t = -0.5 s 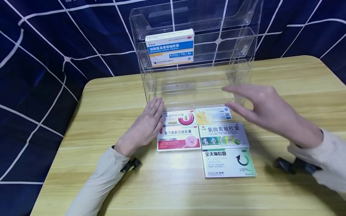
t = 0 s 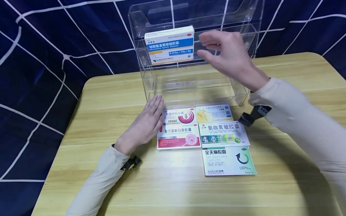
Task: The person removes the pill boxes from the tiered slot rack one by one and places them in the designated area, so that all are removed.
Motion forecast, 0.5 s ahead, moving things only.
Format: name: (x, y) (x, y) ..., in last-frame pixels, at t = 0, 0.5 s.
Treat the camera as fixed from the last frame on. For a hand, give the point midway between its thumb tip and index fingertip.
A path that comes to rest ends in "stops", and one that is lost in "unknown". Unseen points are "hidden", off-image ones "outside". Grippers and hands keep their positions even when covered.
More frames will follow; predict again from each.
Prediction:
right hand: (206, 43) (197, 35)

